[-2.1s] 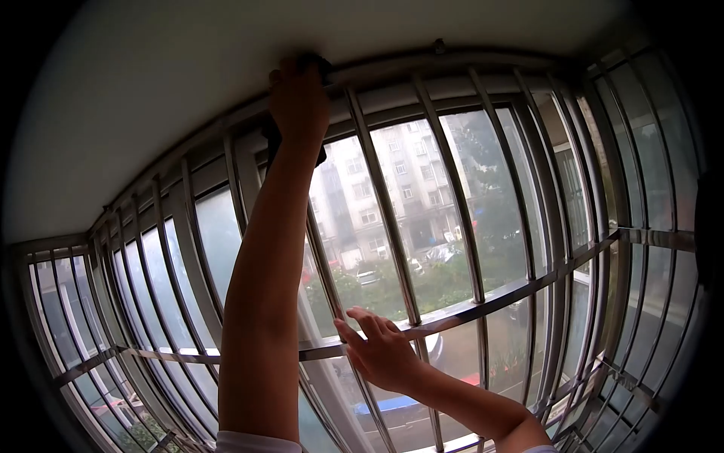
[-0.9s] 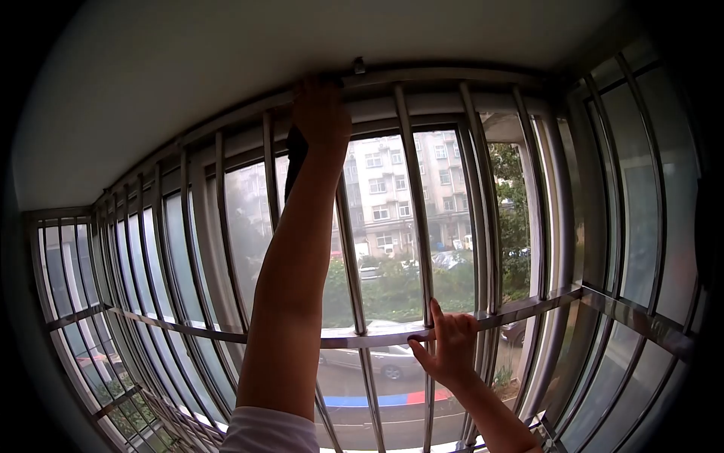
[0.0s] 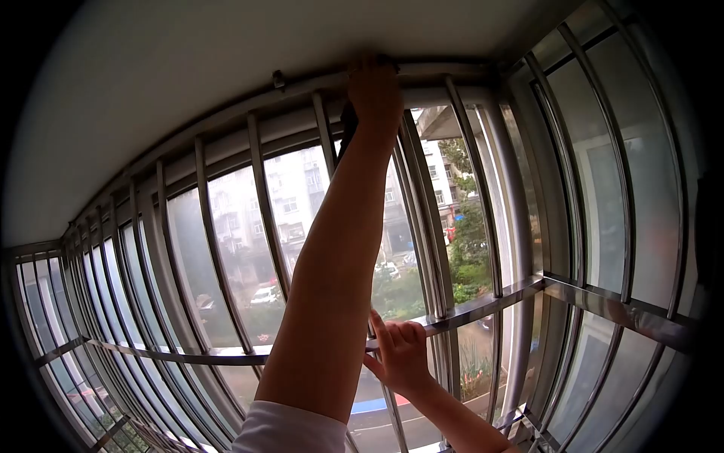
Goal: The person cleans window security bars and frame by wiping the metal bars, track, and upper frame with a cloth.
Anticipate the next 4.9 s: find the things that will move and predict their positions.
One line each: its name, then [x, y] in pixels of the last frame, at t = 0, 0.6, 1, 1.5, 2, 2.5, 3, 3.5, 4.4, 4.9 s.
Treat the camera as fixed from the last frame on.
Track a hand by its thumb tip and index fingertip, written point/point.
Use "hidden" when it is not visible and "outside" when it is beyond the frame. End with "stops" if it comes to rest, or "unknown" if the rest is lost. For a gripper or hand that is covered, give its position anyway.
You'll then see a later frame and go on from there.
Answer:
dark cleaning cloth: [353, 111] [275, 127] [192, 217] [216, 200] [173, 214] [201, 157] [201, 173] [256, 139] [401, 286] [465, 258]
left hand: [387, 78]/[386, 73] [291, 107]/[289, 102] [179, 168]/[175, 160] [190, 151]/[190, 154] [159, 159]/[159, 164] [235, 125]/[239, 120] [240, 121]/[243, 115] [275, 113]/[273, 110] [356, 219]/[368, 205] [298, 216]/[264, 187]
right hand: [361, 353]/[376, 312] [352, 356]/[373, 314] [347, 355]/[372, 312] [345, 355]/[368, 312] [348, 356]/[373, 313] [349, 355]/[371, 313] [356, 354]/[374, 313] [360, 354]/[375, 313] [424, 328]/[423, 308] [490, 251]/[475, 234]

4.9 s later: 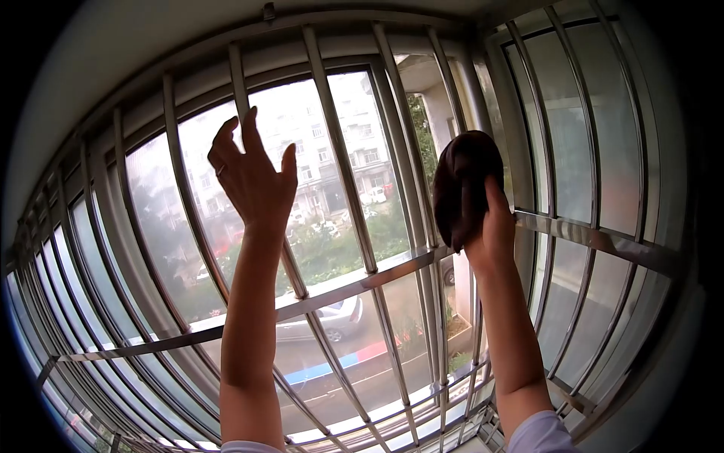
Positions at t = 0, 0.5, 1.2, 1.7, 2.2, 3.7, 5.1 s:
dark cleaning cloth: [464, 183] [398, 21] [432, 18] [449, 21] [404, 33] [345, 35] [454, 66]
left hand: [293, 147]/[260, 114] [275, 154]/[271, 167] [272, 159]/[271, 167] [273, 162]/[270, 167] stops
right hand: [490, 174]/[470, 163] [365, 40]/[382, 19] [424, 36]/[429, 25] [433, 35]/[439, 27] [399, 38]/[401, 44] [336, 39]/[353, 44] [440, 37]/[442, 39]

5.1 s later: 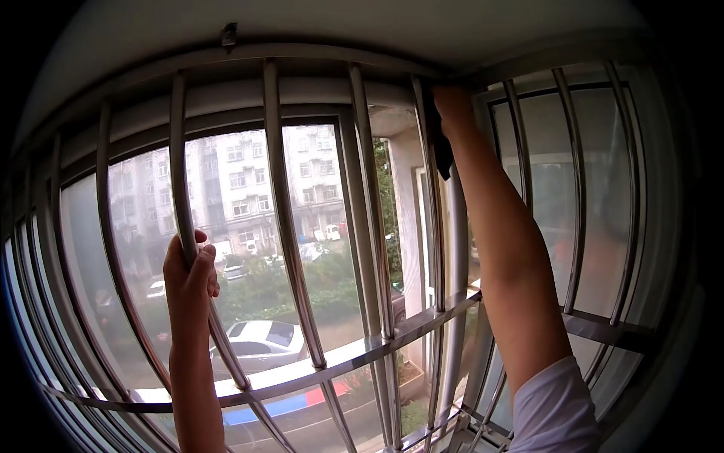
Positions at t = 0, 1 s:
dark cleaning cloth: [437, 125] [497, 109]
right hand: [427, 89]/[428, 90] [470, 91]/[478, 95]

